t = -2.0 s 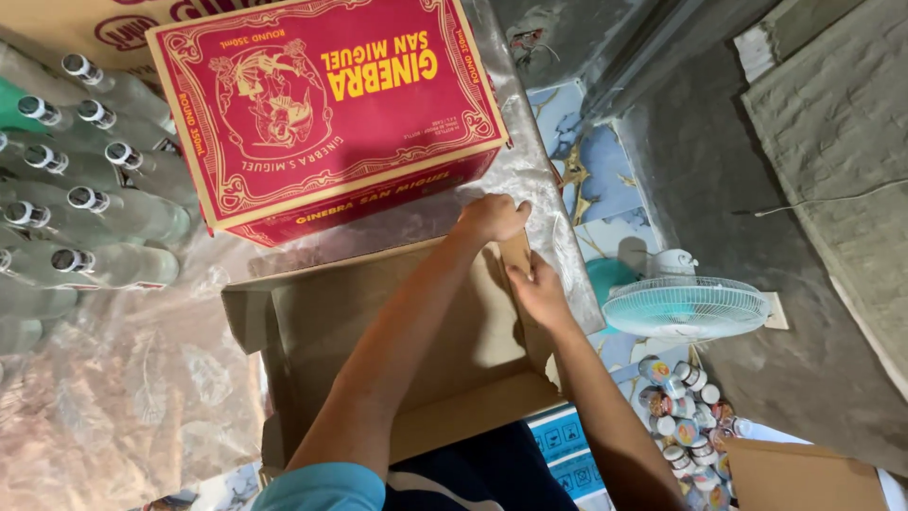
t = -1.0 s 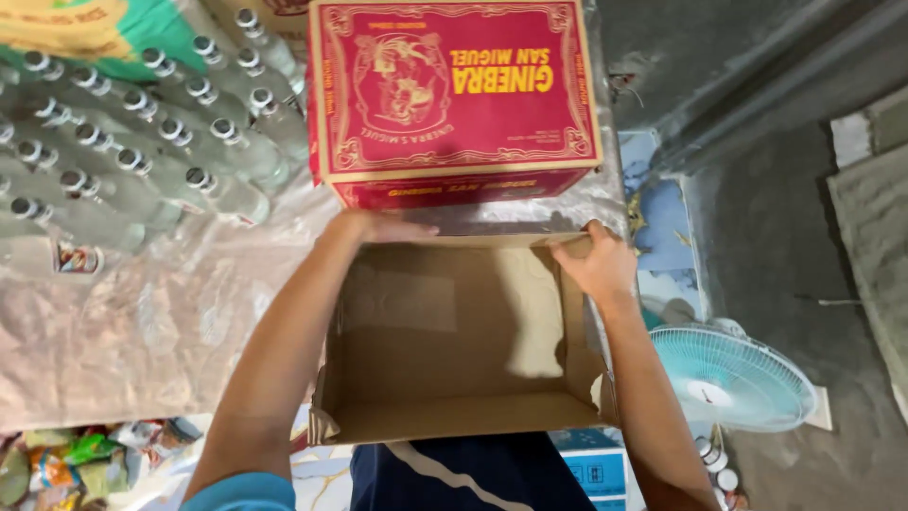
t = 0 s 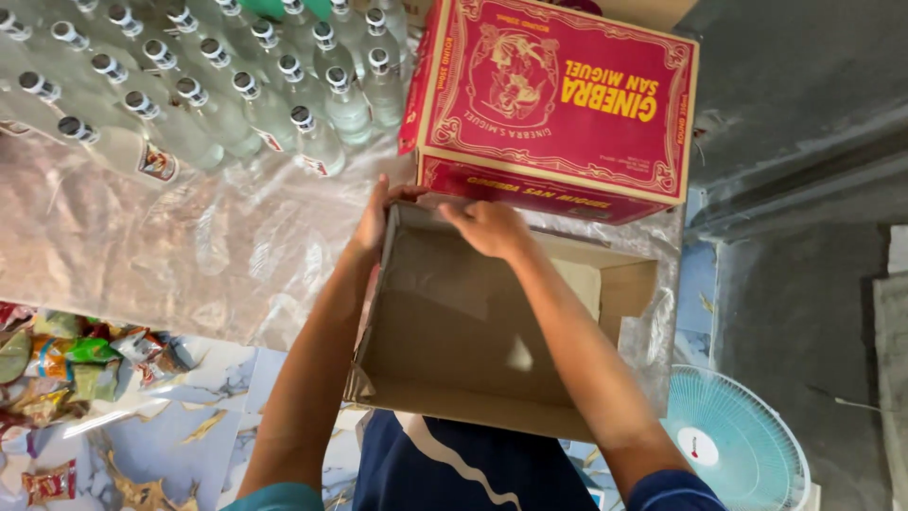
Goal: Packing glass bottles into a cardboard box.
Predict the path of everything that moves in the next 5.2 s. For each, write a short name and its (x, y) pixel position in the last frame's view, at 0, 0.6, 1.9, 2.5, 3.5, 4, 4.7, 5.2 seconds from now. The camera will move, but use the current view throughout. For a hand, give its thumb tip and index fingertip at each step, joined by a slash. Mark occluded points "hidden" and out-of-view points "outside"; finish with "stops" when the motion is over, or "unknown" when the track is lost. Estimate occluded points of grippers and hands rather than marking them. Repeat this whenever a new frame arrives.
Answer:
open brown cardboard box: (504, 324) (497, 313) (503, 311) (512, 315) (508, 318) (466, 309) (380, 289) (356, 284)
left hand: (382, 175)/(425, 190) (366, 181)/(409, 184) (366, 298)/(399, 303) (379, 220)/(392, 209) (368, 252)/(390, 257) (318, 243)/(352, 244) (234, 215)/(280, 219) (216, 212)/(268, 228)
right hand: (443, 209)/(471, 236) (390, 226)/(374, 209) (378, 229)/(375, 226) (392, 217)/(384, 178) (619, 313)/(658, 266) (579, 301)/(599, 249) (505, 289)/(532, 245) (478, 282)/(504, 239)

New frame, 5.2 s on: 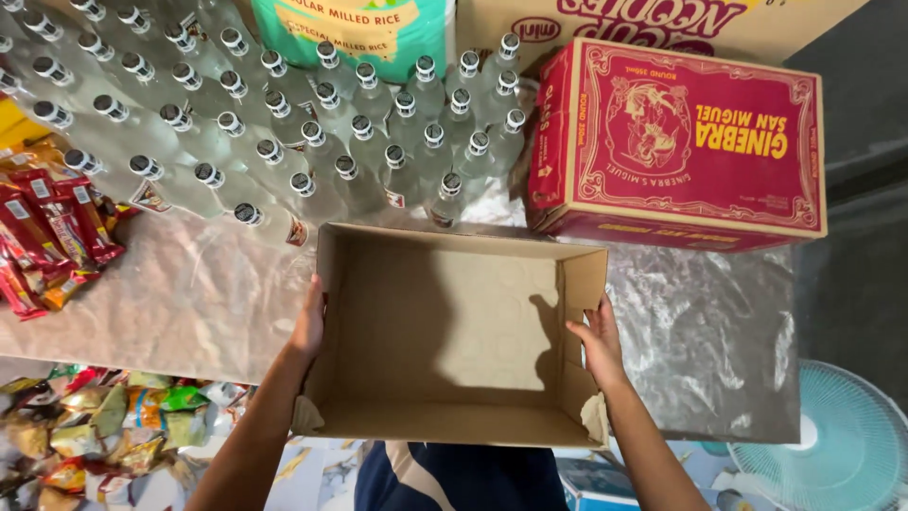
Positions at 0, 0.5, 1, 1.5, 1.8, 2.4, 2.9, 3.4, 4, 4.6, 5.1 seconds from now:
open brown cardboard box: (454, 336) (447, 344) (443, 333) (425, 333) (424, 336) (412, 332) (412, 323) stops
left hand: (318, 276)/(358, 285) (309, 278)/(333, 269) (300, 270)/(318, 267) (283, 272)/(294, 268) (277, 268)/(287, 254) (324, 272)/(292, 220) (376, 219)/(356, 172) (439, 206)/(436, 148) (445, 200)/(459, 167) (454, 214)/(452, 187) (445, 217)/(445, 188)
right hand: (570, 328)/(590, 284) (563, 328)/(586, 284) (555, 322)/(579, 279) (533, 321)/(556, 281) (530, 313)/(552, 282) (521, 298)/(562, 250) (501, 255)/(541, 218) (452, 201)/(479, 159) (457, 196)/(462, 163) (448, 208)/(445, 181) (444, 204)/(451, 183)

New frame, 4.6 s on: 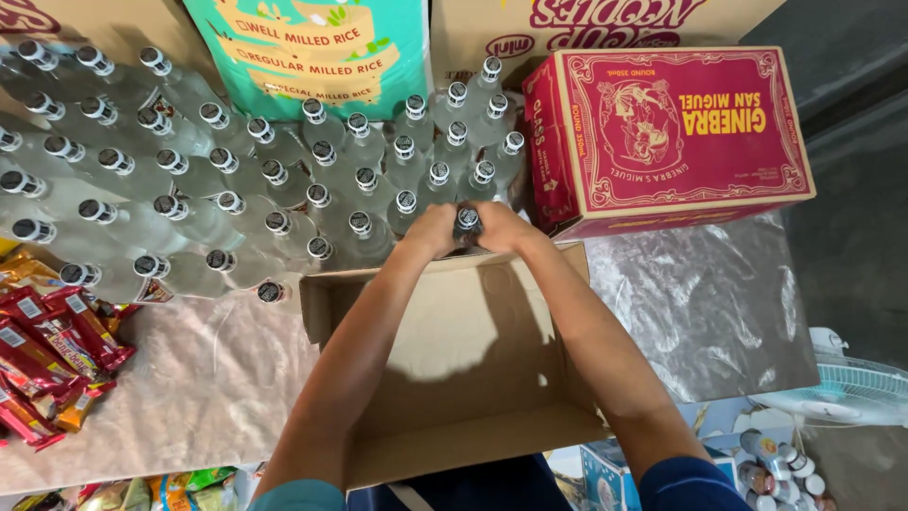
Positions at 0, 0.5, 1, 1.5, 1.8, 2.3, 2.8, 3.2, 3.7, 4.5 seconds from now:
clear glass bottle: (467, 230) (468, 230) (472, 209) (449, 239) (414, 263) (361, 302) (330, 310) (335, 310) (335, 308) (330, 314)
left hand: (469, 246)/(461, 218) (464, 253)/(456, 223) (483, 231)/(470, 174) (457, 256)/(429, 196) (422, 273)/(388, 220) (365, 316)/(329, 265) (339, 332)/(291, 291) (338, 326)/(325, 297) (315, 327)/(332, 310) (318, 318)/(324, 303)
right hand: (464, 243)/(455, 215) (462, 241)/(463, 217) (478, 209)/(476, 178) (460, 203)/(461, 189) (415, 236)/(418, 203) (349, 302)/(350, 255) (323, 332)/(319, 283) (325, 333)/(318, 292) (325, 329)/(319, 291) (321, 334)/(310, 295)

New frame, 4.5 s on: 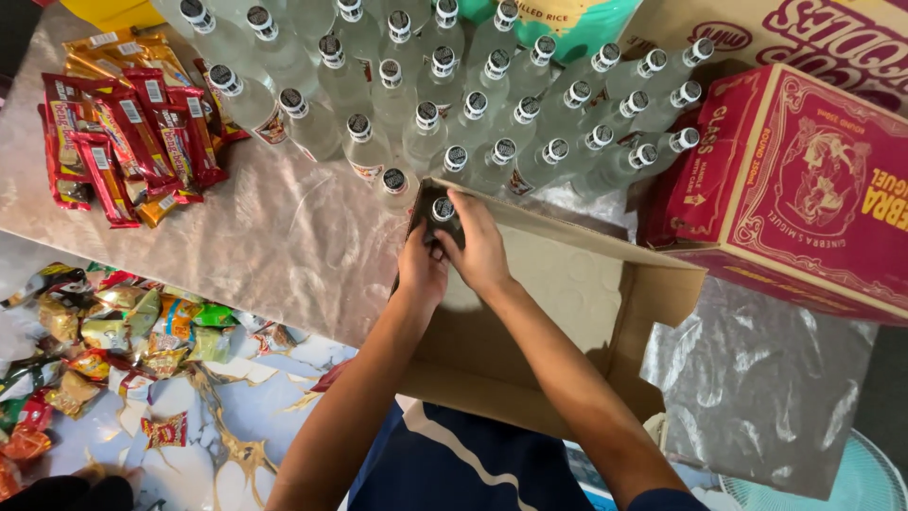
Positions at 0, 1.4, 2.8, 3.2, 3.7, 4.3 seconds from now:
clear glass bottle: (610, 173) (610, 173) (610, 173) (790, 148) (809, 159) hidden
left hand: (421, 219)/(430, 208) (425, 220)/(430, 209) (628, 153)/(623, 138) (635, 161)/(627, 139) (634, 158)/(634, 144) (665, 216)/(666, 124)
right hand: (438, 233)/(450, 191) (438, 219)/(440, 192) (633, 169)/(670, 140) (635, 166)/(655, 137) (638, 168)/(655, 153) (684, 131)/(718, 148)

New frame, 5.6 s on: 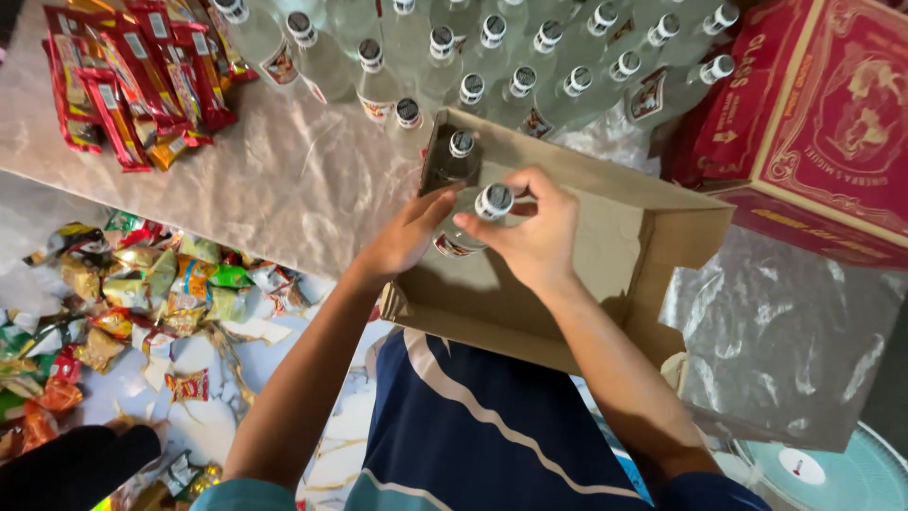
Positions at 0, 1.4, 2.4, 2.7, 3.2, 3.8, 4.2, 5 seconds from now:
clear glass bottle: (471, 224) (439, 284) (437, 288) (438, 289) (435, 290) (431, 312) stops
left hand: (449, 198)/(466, 189) (499, 242)/(441, 277) (445, 269)/(435, 262) (443, 271)/(437, 266) (441, 270)/(435, 265) (492, 266)/(494, 251) (559, 229)/(575, 197) (715, 121)/(706, 61)
right hand: (463, 216)/(498, 193) (435, 308)/(447, 277) (452, 265)/(444, 263) (452, 264)/(443, 265) (447, 261)/(437, 264) (474, 254)/(467, 244) (551, 218)/(547, 197) (720, 116)/(750, 94)

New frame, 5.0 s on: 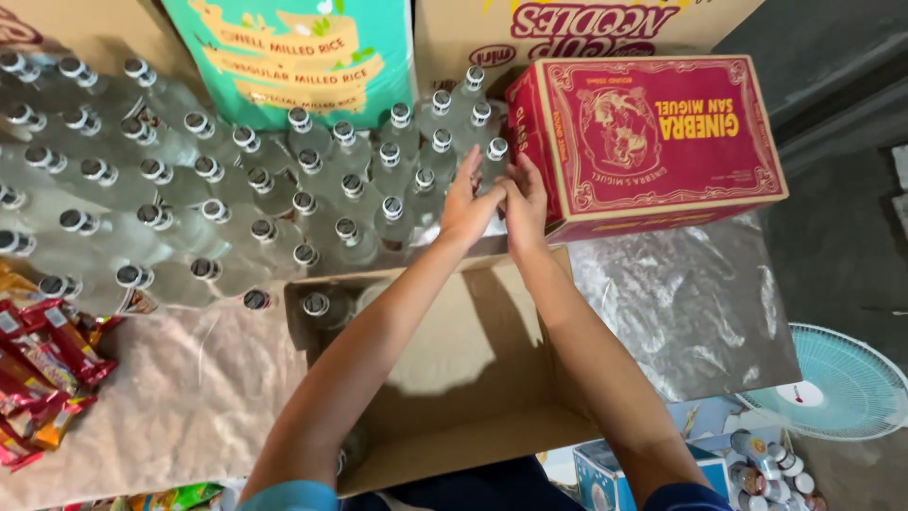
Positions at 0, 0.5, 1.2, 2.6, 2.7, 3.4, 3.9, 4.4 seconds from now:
clear glass bottle: (491, 170) (499, 165) (502, 176) (500, 184) (497, 188) (406, 301) (374, 372) (370, 412)
left hand: (501, 186)/(473, 144) (496, 164)/(488, 139) (494, 180)/(494, 152) (489, 197)/(483, 152) (480, 200)/(477, 156) (386, 288)/(400, 265) (356, 345)/(372, 335) (356, 392)/(365, 384)
right hand: (504, 178)/(519, 152) (500, 156)/(512, 139) (493, 168)/(507, 151) (502, 166)/(516, 149) (499, 170)/(510, 153) (409, 295)/(399, 268) (375, 376)/(362, 347) (370, 425)/(356, 395)

